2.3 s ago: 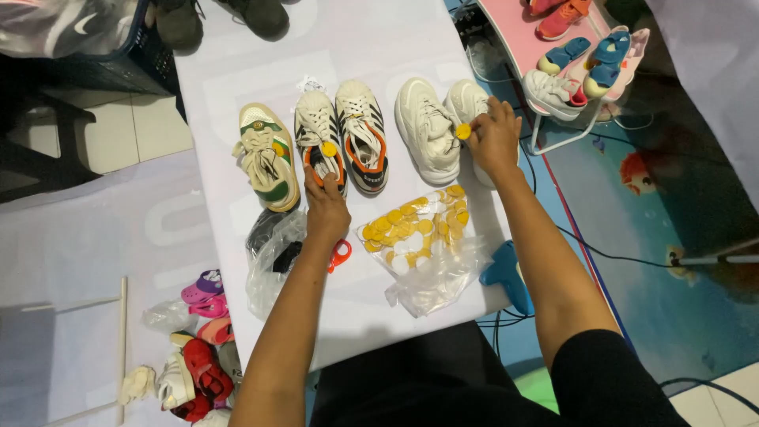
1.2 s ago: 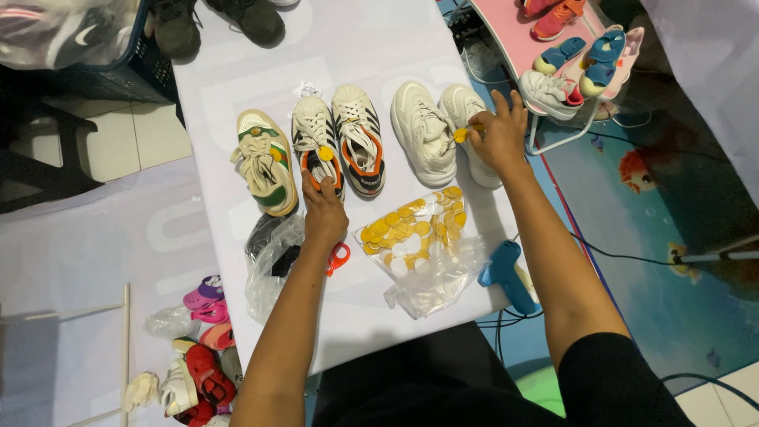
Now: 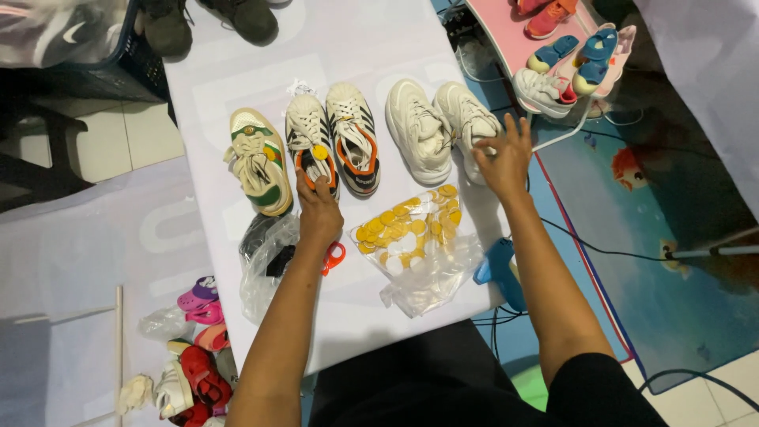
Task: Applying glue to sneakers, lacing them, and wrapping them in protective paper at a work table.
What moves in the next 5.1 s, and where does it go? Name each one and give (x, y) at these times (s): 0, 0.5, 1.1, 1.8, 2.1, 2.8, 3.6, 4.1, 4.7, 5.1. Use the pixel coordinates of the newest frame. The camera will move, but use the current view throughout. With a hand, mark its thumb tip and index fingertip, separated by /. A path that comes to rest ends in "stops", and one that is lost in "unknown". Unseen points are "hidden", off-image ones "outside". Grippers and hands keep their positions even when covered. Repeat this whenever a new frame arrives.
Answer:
right hand: (476, 151)/(479, 145) (485, 157)/(492, 157) (473, 150)/(474, 130) (468, 144)/(469, 124) (480, 143)/(480, 126) (465, 136)/(463, 127) (471, 128)/(478, 125) (471, 141)/(470, 135) (480, 133)/(478, 127) (491, 141)/(485, 138)

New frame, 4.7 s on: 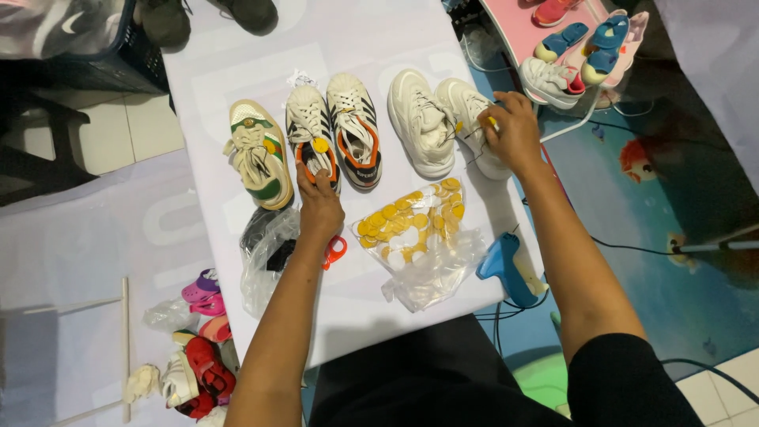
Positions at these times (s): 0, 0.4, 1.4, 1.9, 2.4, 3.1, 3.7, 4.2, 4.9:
right hand: (485, 124)/(483, 119) (496, 133)/(490, 129) (494, 117)/(495, 110) (495, 113)/(495, 105) (495, 115)/(494, 108) (500, 132)/(499, 134) (481, 145)/(492, 145) (492, 154)/(495, 148) (467, 149)/(483, 139)

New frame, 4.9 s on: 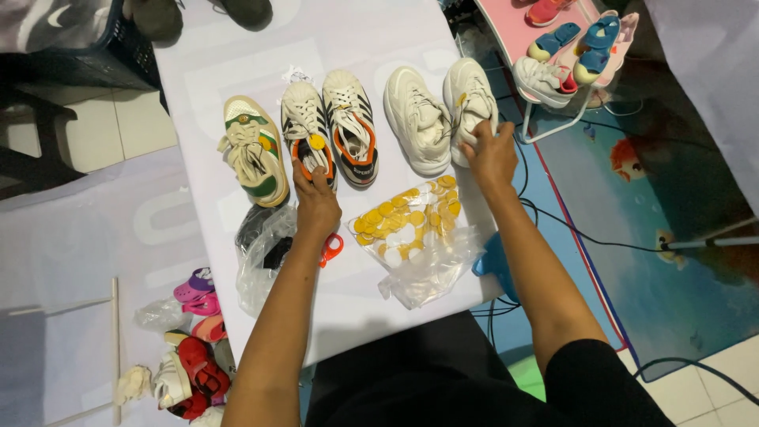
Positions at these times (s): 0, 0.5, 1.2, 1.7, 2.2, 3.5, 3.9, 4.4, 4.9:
black-striped orange sneaker with yellow tag: (307, 133) (307, 133) (307, 133) (307, 133) (304, 133) (334, 141) (338, 150) stops
cream and green sneaker with yellow tag: (254, 151) (254, 151) (254, 151) (254, 151) (254, 151) (254, 151) (254, 151) (255, 146) (290, 151)
clear plastic bag with black items: (262, 253) (262, 253) (262, 253) (262, 253) (262, 253) (262, 253) (262, 253) (262, 253) (277, 269)
left hand: (332, 193)/(323, 171) (332, 193)/(322, 171) (330, 193)/(322, 172) (331, 191)/(322, 171) (331, 192)/(321, 171) (362, 206)/(347, 167) (294, 215)/(262, 193) (275, 202)/(245, 167) (312, 199)/(300, 187)
right hand: (463, 146)/(478, 136) (465, 151)/(477, 130) (423, 170)/(424, 147) (432, 165)/(430, 142) (385, 182)/(382, 150) (423, 229)/(432, 193) (466, 278)/(482, 250) (443, 296)/(452, 268) (435, 298)/(443, 271)

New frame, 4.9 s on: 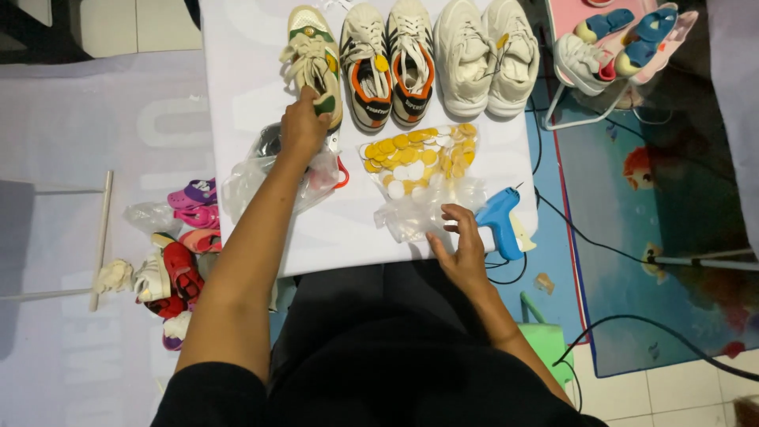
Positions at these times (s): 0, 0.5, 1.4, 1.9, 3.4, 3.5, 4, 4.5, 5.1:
cream and green sneaker with yellow tag: (313, 65) (305, 59) (305, 59) (305, 59) (305, 59) (305, 59) (306, 66) (307, 70) (319, 114)
red-handled scissors: (339, 170) (341, 187) (344, 218) (375, 252) outside outside outside hidden hidden
left hand: (328, 117)/(318, 101) (334, 143)/(331, 125) (351, 249)/(362, 235) (392, 293)/(396, 273) (380, 3)/outside (364, 2)/outside (332, 116)/(312, 95) (334, 123)/(307, 89) (247, 213)/(212, 189)
right hand: (430, 234)/(444, 208) (435, 243)/(450, 219) (406, 288)/(417, 264) (387, 248)/(355, 241) (446, 216)/(445, 198) (448, 216)/(446, 199) (456, 243)/(453, 225) (473, 274)/(467, 255) (448, 280)/(439, 263)

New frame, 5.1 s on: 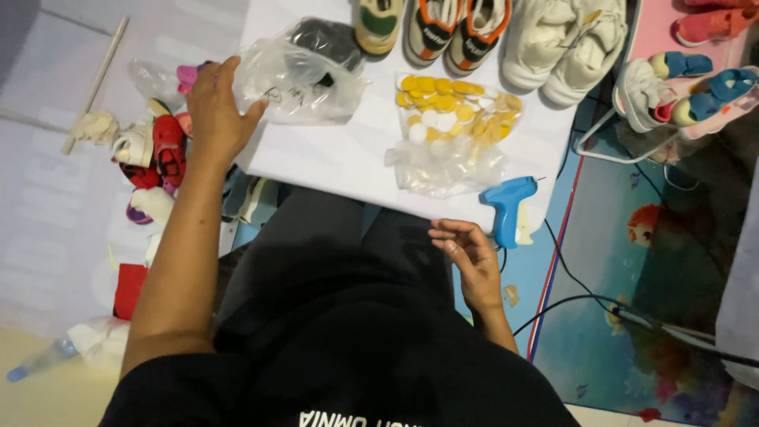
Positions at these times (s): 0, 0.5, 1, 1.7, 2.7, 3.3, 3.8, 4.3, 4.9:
light blue sneaker: (224, 192) (224, 192) (224, 192) (235, 180) hidden hidden hidden hidden hidden
left hand: (263, 101)/(235, 59) (215, 112)/(216, 108) (119, 192)/(124, 191) (256, 222)/(246, 216) (200, 176)/(197, 176) (294, 221)/(294, 203) unknown
right hand: (446, 243)/(443, 224) (381, 264)/(380, 249) (280, 225)/(280, 219) (284, 201)/(282, 202) (279, 200)/(278, 204) (282, 199)/(282, 203) (279, 200)/(277, 202) stops

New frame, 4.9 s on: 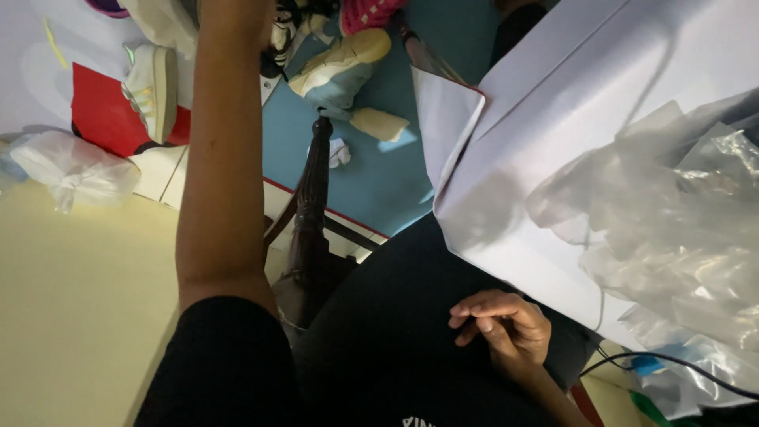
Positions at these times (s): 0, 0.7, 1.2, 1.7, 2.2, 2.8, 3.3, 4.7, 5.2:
cream and green sneaker: hidden hidden hidden hidden hidden hidden outside outside (629, 383)
left hand: (313, 45)/(298, 8) (264, 32)/(235, 1) unknown
right hand: (482, 318)/(472, 312) (482, 316)/(472, 313) (476, 317)/(467, 314) (473, 315)/(467, 313) (475, 315)/(468, 315) (472, 338)/(465, 340) (450, 327)/(446, 326) (562, 422)/(596, 351) (561, 358)/(579, 317)

